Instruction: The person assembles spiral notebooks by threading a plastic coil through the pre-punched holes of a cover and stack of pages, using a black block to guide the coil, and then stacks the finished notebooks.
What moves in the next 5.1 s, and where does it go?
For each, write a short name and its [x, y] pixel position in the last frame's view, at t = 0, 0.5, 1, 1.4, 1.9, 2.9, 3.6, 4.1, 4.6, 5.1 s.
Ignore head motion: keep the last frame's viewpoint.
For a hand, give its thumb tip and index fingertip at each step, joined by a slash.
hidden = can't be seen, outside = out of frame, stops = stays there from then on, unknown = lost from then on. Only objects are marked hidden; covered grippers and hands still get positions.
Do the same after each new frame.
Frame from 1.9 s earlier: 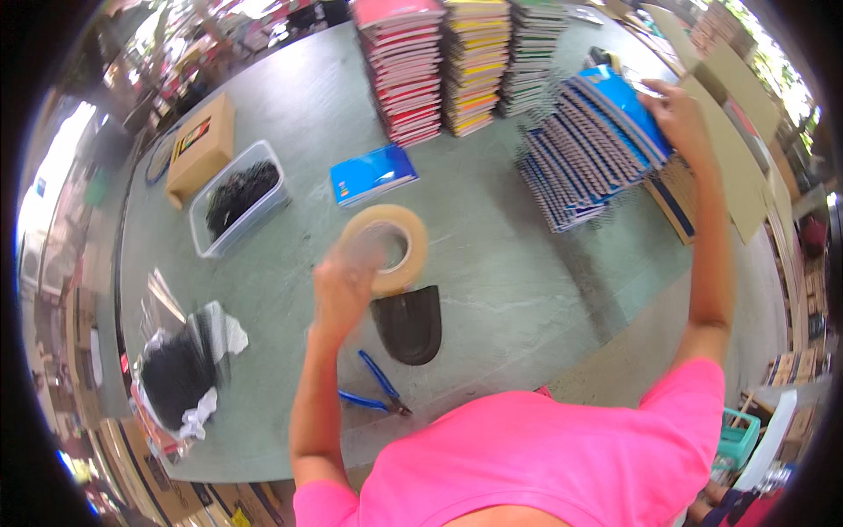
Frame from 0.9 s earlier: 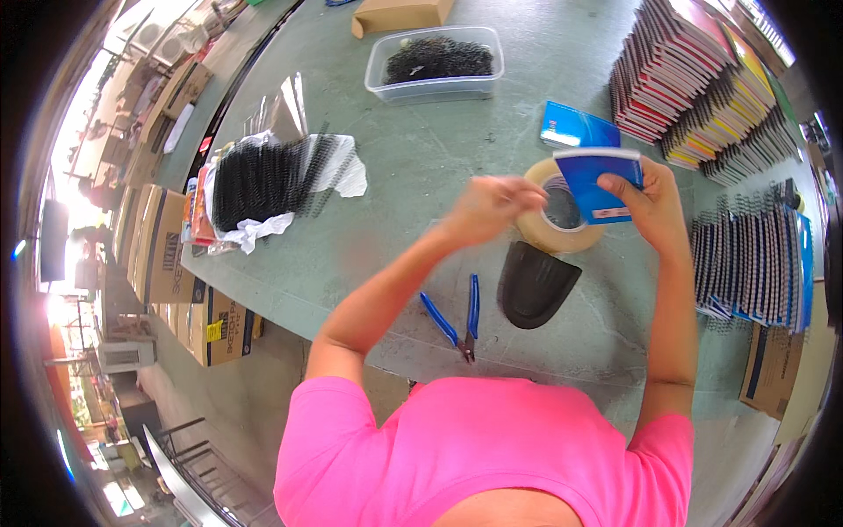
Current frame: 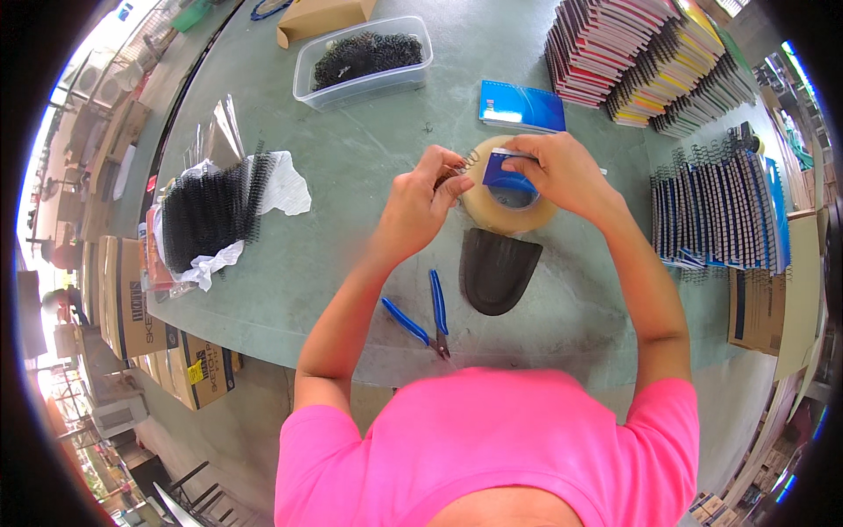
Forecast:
blue notebook: [533, 171] [537, 178] [544, 174] [539, 173] [528, 176] [529, 182] [526, 177] [542, 179] [526, 187] [526, 184]
black rounded block: [498, 270] [498, 270] [498, 270] [498, 270] [498, 270] [465, 196] [502, 204] [523, 181] [512, 270] [512, 270]
black spiral coil: [441, 178] [445, 178] [443, 165] [437, 170] [409, 183] [457, 159] [474, 153] [486, 153] [494, 179] [487, 173]
left hand: [471, 181]/[460, 163] [482, 166]/[476, 181] [471, 162]/[466, 147] [489, 172]/[484, 147] [523, 487]/[520, 447] [440, 188]/[455, 144] [483, 205]/[502, 172] [504, 172]/[514, 132] [517, 197]/[516, 169] [517, 181]/[514, 166]
right hand: [508, 165]/[505, 151] [518, 178]/[500, 165] [501, 163]/[504, 136] [503, 177]/[503, 164] [485, 180]/[484, 158] [537, 181]/[536, 168] [531, 193]/[529, 173] [533, 195]/[526, 173] [533, 201]/[522, 180] [533, 198]/[530, 176]

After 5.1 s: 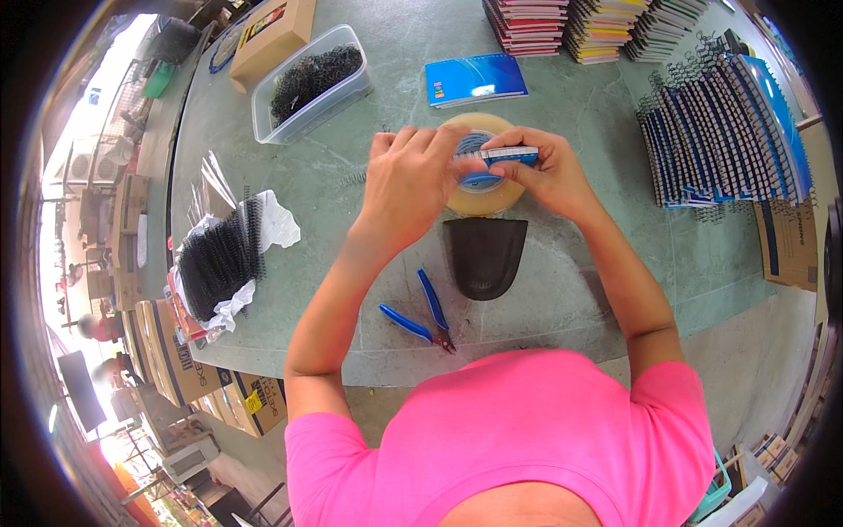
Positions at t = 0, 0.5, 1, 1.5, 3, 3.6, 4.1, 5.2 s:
blue notebook: [474, 163] [469, 169] [489, 162] [497, 168] [457, 177] [744, 126] [780, 118] [786, 124]
blue notebook: [476, 79] [476, 79] [476, 79] [476, 79] [476, 79] [476, 79] [476, 79] [480, 107]
black rounded block: [485, 257] [488, 258] [447, 190] [461, 168] [477, 264] stops
black spiral coil: [435, 163] [435, 159] [453, 153] [469, 157] [450, 167] [719, 117] [750, 98] hidden
left hand: [466, 162]/[458, 148] [487, 243]/[468, 222] [420, 194]/[406, 159] [456, 188]/[473, 152] [519, 176]/[524, 159] [425, 155]/[405, 120] [492, 189]/[490, 168] [447, 172]/[457, 164]
right hand: [493, 173]/[484, 152] [499, 171]/[493, 150] [499, 173]/[487, 149] [505, 179]/[489, 159] [515, 182]/[506, 165] [735, 125]/[735, 87] [747, 133]/[773, 117] [488, 80]/[475, 67]

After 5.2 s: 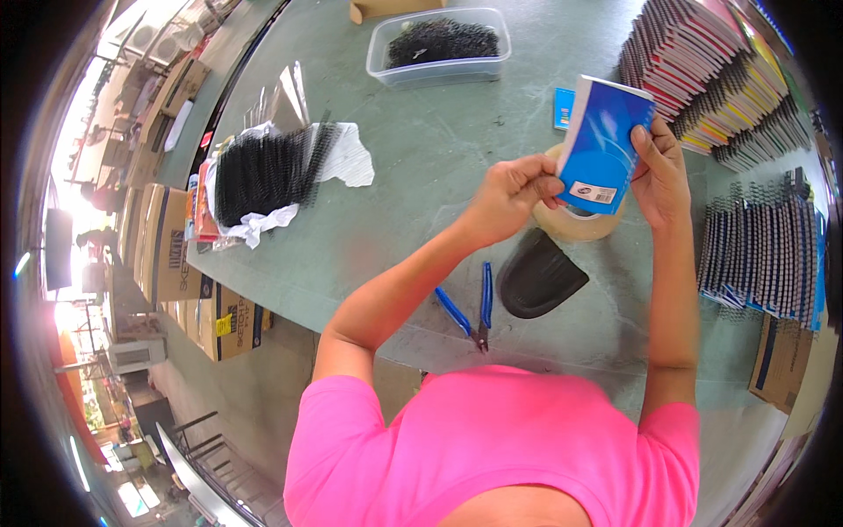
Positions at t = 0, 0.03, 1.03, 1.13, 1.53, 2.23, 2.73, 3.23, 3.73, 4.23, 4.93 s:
blue notebook: [605, 145] [598, 145] [589, 185] [599, 192] [589, 182] [587, 185] [593, 182] [597, 185] [599, 180] [595, 186] [578, 204]
black rounded block: [540, 275] [540, 275] [540, 275] [540, 275] [540, 275] [540, 275] [540, 275] [540, 275] [514, 162] [512, 136] [583, 169]
black spiral coil: hidden hidden [472, 166] [513, 205] [505, 175] [507, 178] [520, 152] [529, 152] [532, 166] [542, 152] [554, 193]
left hand: [561, 187]/[570, 183] [555, 186]/[563, 184] [488, 177]/[496, 140] [529, 197]/[542, 163] [528, 174]/[522, 163] [538, 152]/[525, 168] [516, 169]/[513, 145] [544, 243]/[534, 223] [507, 183]/[490, 143] [520, 175]/[536, 136] [550, 142]/[562, 99]
right hand: [633, 130]/[619, 112] [625, 130]/[610, 114] [567, 169]/[568, 163] [571, 169]/[571, 164] [561, 168]/[557, 160] [557, 174]/[558, 168] [543, 170]/[550, 151] [554, 166]/[561, 152] [607, 188]/[607, 176] [598, 188]/[602, 174] [585, 215]/[579, 193]

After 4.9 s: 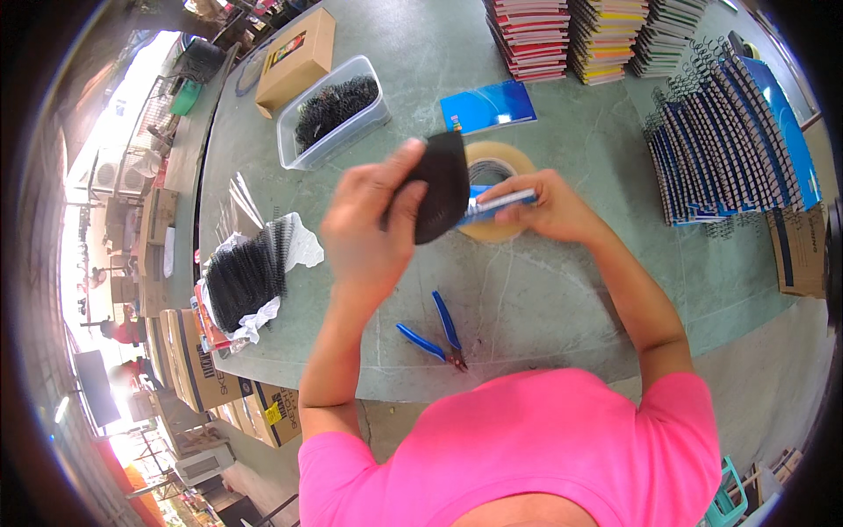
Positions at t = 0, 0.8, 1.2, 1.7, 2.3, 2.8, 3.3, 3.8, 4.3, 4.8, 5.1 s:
blue notebook: [483, 206] [524, 186] [480, 194] [500, 192] [472, 197] [474, 197] [473, 198] [486, 206] [787, 110] [772, 98] [776, 115]
black rounded block: [432, 188] [488, 219] [496, 280] stops
black spiral coil: [441, 213] [440, 193] [458, 188] [461, 188] [455, 192] [459, 190] [455, 192] [483, 210] [755, 95] [745, 91] hidden
left hand: [399, 179]/[385, 138] [456, 198]/[455, 162] [493, 258]/[492, 228] [503, 199]/[497, 170] [529, 201]/[529, 186] [528, 201]/[525, 186] [524, 199]/[527, 187] [462, 231]/[461, 200] [468, 208]/[465, 188] [493, 219]/[497, 207] outside
right hand: [498, 212]/[485, 193] [501, 197]/[483, 180] [496, 202]/[479, 178] [505, 202]/[496, 196] [513, 208]/[511, 201] [513, 207]/[504, 195] [517, 204]/[521, 201] [500, 229]/[490, 201] unknown

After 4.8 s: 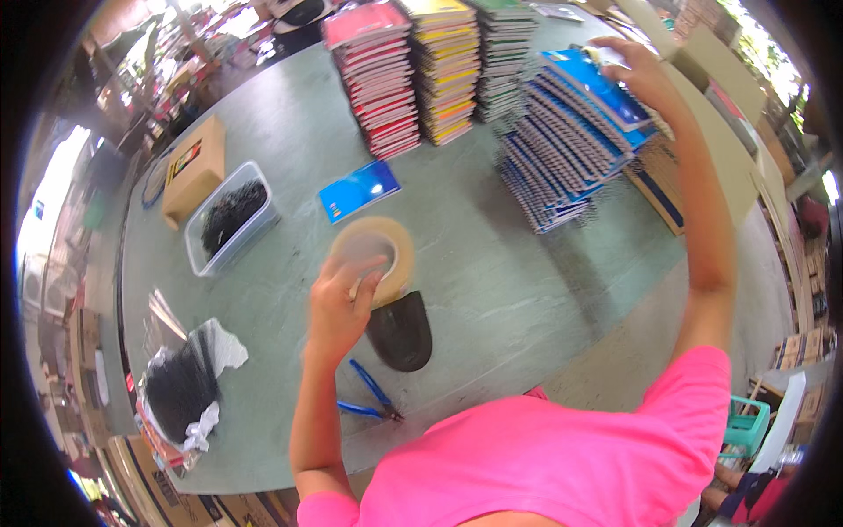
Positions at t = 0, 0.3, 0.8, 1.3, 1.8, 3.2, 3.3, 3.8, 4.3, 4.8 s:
blue notebook: [358, 191] [358, 191] [362, 188] [365, 187] [358, 221] [347, 255] [348, 252] [353, 250] stops
black spiral coil: hidden hidden hidden hidden hidden hidden hidden [213, 349] [293, 306] [301, 276]
left hand: [380, 274]/[381, 265] outside/[499, 522] [323, 519]/[425, 469] [364, 277]/[383, 271] [326, 246]/[325, 234] [218, 337]/[211, 337] [223, 339]/[216, 340] [213, 329]/[210, 338] [300, 287]/[299, 282] [314, 269]/[306, 264]
right hand: [611, 66]/[599, 40] [432, 197]/[410, 180] [351, 226]/[332, 197] [353, 207]/[337, 199] [385, 205]/[379, 193] [344, 257]/[344, 246] [344, 254]/[342, 245] [348, 252]/[345, 240] [338, 254]/[332, 244] [336, 257]/[318, 253]

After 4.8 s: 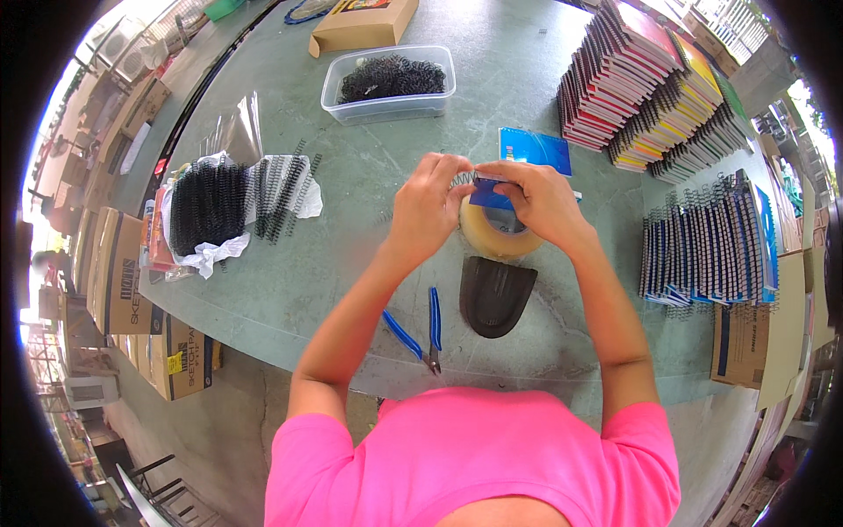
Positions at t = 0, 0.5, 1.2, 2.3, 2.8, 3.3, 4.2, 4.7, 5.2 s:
blue notebook: [516, 195] [511, 201] [522, 207] [522, 201] [529, 202] [538, 207] [515, 202] [515, 208] [555, 191]
black rounded block: [495, 295] [495, 295] [504, 299] [472, 210] [498, 208] [521, 207] [493, 287] stops
black spiral coil: [448, 182] [420, 187] [430, 165] [469, 179] [490, 176] [511, 187] [499, 192] [500, 199] [570, 193]
left hand: [467, 185]/[460, 175] [437, 175]/[431, 176] [484, 289]/[477, 267] [453, 201]/[464, 161] [481, 190]/[488, 153] [514, 193]/[519, 158] [559, 216]/[565, 203] [540, 215]/[552, 199] [528, 234]/[534, 217]
right hand: [494, 190]/[479, 174] [464, 189]/[469, 175] [469, 189]/[473, 175] [524, 203]/[519, 186] [523, 210]/[518, 192] [520, 217]/[512, 196] [543, 222]/[540, 213] [533, 224]/[537, 219] [546, 216]/[553, 186]

